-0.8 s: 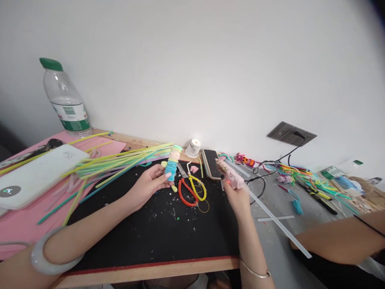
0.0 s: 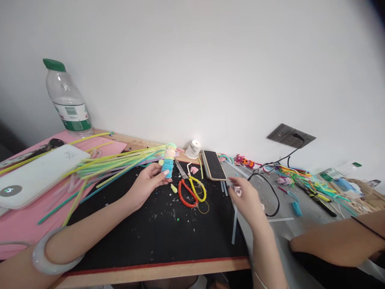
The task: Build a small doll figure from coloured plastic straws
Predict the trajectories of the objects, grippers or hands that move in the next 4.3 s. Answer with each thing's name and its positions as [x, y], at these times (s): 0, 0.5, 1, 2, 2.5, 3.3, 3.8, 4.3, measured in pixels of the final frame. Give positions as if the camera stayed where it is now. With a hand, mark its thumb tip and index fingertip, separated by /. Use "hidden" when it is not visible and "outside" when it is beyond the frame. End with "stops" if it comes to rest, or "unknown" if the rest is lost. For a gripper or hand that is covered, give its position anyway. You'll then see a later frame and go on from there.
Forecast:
small pastel pipe-cleaner doll: [169, 162] [165, 160] [172, 165] [175, 169] stops
small yellow pipe-cleaner doll arm: [174, 188] [173, 184] [184, 171] stops
left hand: [170, 171]/[166, 171] [168, 169]/[165, 167] [174, 177]/[171, 173] [177, 182]/[171, 179] [177, 182]/[169, 180] [176, 180]/[172, 177] [176, 182]/[169, 182] [177, 181]/[169, 180]
right hand: [231, 189]/[227, 181] [181, 187]/[177, 186] [190, 175]/[186, 170] [185, 178]/[182, 177] [184, 178]/[181, 178] [184, 178]/[183, 175] [188, 177]/[184, 181] [185, 177]/[181, 179]

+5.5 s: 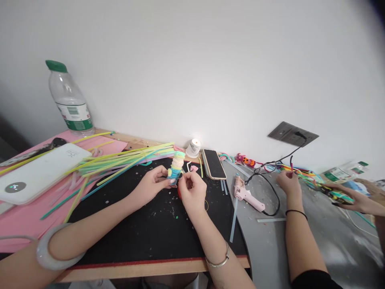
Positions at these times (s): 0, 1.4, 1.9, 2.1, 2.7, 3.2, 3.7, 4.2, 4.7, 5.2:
small pastel pipe-cleaner doll: [176, 169] [175, 169] [169, 160] [168, 158] [167, 160] [168, 161] [169, 161] [171, 162] stops
small yellow pipe-cleaner doll arm: [182, 172] [181, 172] [175, 162] [174, 162] [173, 162] [175, 164] [176, 164] stops
left hand: [176, 181]/[169, 179] [175, 180]/[170, 179] [170, 172]/[169, 166] [169, 171]/[168, 164] [169, 171]/[166, 168] [170, 174]/[165, 172] [171, 174]/[166, 171] [172, 177]/[168, 173] stops
right hand: [184, 178]/[182, 183] [183, 178]/[183, 186] [187, 175]/[189, 178] [187, 177]/[190, 179] [181, 179]/[182, 176] [182, 179]/[181, 177] [181, 179]/[181, 177] [178, 180]/[178, 179] [176, 180]/[176, 179] [176, 180]/[174, 181]

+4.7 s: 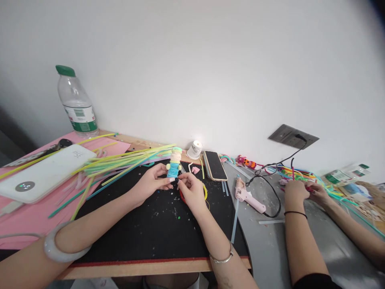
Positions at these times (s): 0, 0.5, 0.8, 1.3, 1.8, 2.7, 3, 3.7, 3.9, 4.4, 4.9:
small pastel pipe-cleaner doll: [174, 165] [175, 164] [176, 164] [175, 164] [175, 164] [166, 158] [161, 157] [165, 159] [167, 160] [171, 163] [170, 162]
small yellow pipe-cleaner doll arm: [180, 168] [180, 167] [181, 167] [180, 168] [181, 168] [173, 160] [169, 159] [171, 164] [174, 166] stops
left hand: [175, 178]/[171, 174] [175, 178]/[171, 174] [176, 178]/[171, 175] [176, 179]/[171, 175] [176, 178]/[170, 175] [171, 171]/[164, 165] [168, 169]/[162, 163] [169, 170]/[162, 162] [171, 172]/[165, 165] [174, 176]/[168, 169] [174, 175]/[168, 163]
right hand: [179, 181]/[179, 179] [179, 181]/[177, 182] [179, 181]/[177, 182] [178, 181]/[177, 182] [180, 181]/[182, 183] [183, 180]/[182, 186] [189, 176]/[193, 179] [209, 172]/[205, 172] [205, 173]/[202, 173] [203, 173]/[198, 173] [206, 175]/[200, 171]

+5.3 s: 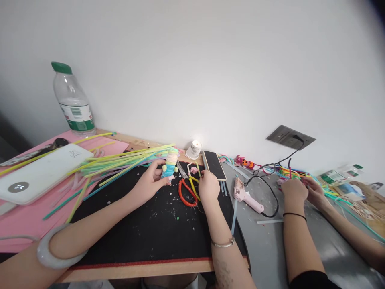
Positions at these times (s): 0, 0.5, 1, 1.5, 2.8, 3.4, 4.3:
small pastel pipe-cleaner doll: [170, 164] [170, 164] [170, 165] [169, 169] [172, 173] [175, 178] [166, 167]
small yellow pipe-cleaner doll arm: [176, 169] [175, 169] [174, 171] [174, 174] [175, 181] [180, 182] [171, 171]
short yellow pipe-cleaner strip: [199, 169] [197, 157] [187, 160] [175, 168] [179, 176] [179, 177] [186, 164]
left hand: [173, 176]/[169, 165] [173, 174]/[168, 164] [171, 174]/[168, 167] [167, 170]/[166, 168] [168, 169]/[170, 173] [173, 175]/[176, 176] [166, 165]/[166, 166]
right hand: [203, 174]/[197, 173] [203, 172]/[199, 165] [198, 174]/[193, 169] [192, 177]/[184, 175] [189, 178]/[184, 176] [188, 178]/[184, 177] [195, 175]/[193, 170]

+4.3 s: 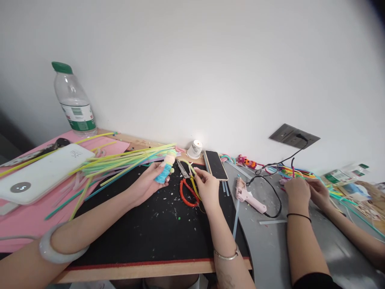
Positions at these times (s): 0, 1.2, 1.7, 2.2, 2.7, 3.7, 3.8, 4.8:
small pastel pipe-cleaner doll: [167, 167] [170, 168] [173, 170] stops
pink hot glue gun: [245, 195] [250, 181] [201, 178] [196, 184] [196, 184] [198, 183] [198, 183] [201, 183]
short yellow pipe-cleaner strip: [187, 164] [183, 177] stops
left hand: [167, 165]/[166, 165] [171, 177]/[168, 168] [172, 180]/[172, 170] stops
right hand: [196, 174]/[194, 169] [247, 188]/[249, 184] [197, 189]/[196, 181] [194, 192]/[191, 188] [194, 192]/[192, 190] [195, 191]/[191, 186] [195, 191]/[191, 185] [196, 191]/[192, 181]

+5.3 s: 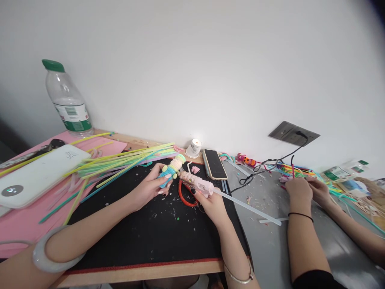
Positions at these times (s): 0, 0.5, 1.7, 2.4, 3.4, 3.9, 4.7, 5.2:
small pastel pipe-cleaner doll: [171, 170] [164, 162] [165, 164] [167, 165] stops
pink hot glue gun: [199, 183] [245, 188] [240, 191] stops
short yellow pipe-cleaner strip: hidden [182, 176] [182, 167] [172, 167] [171, 169] [170, 170] stops
left hand: [171, 175]/[166, 175] [166, 169]/[163, 164] stops
right hand: [195, 191]/[191, 182] [243, 194]/[242, 189] [187, 171]/[185, 172] [181, 174]/[181, 174] [180, 174]/[180, 175] [180, 173]/[180, 176] [179, 175]/[178, 177] [178, 176]/[178, 177]

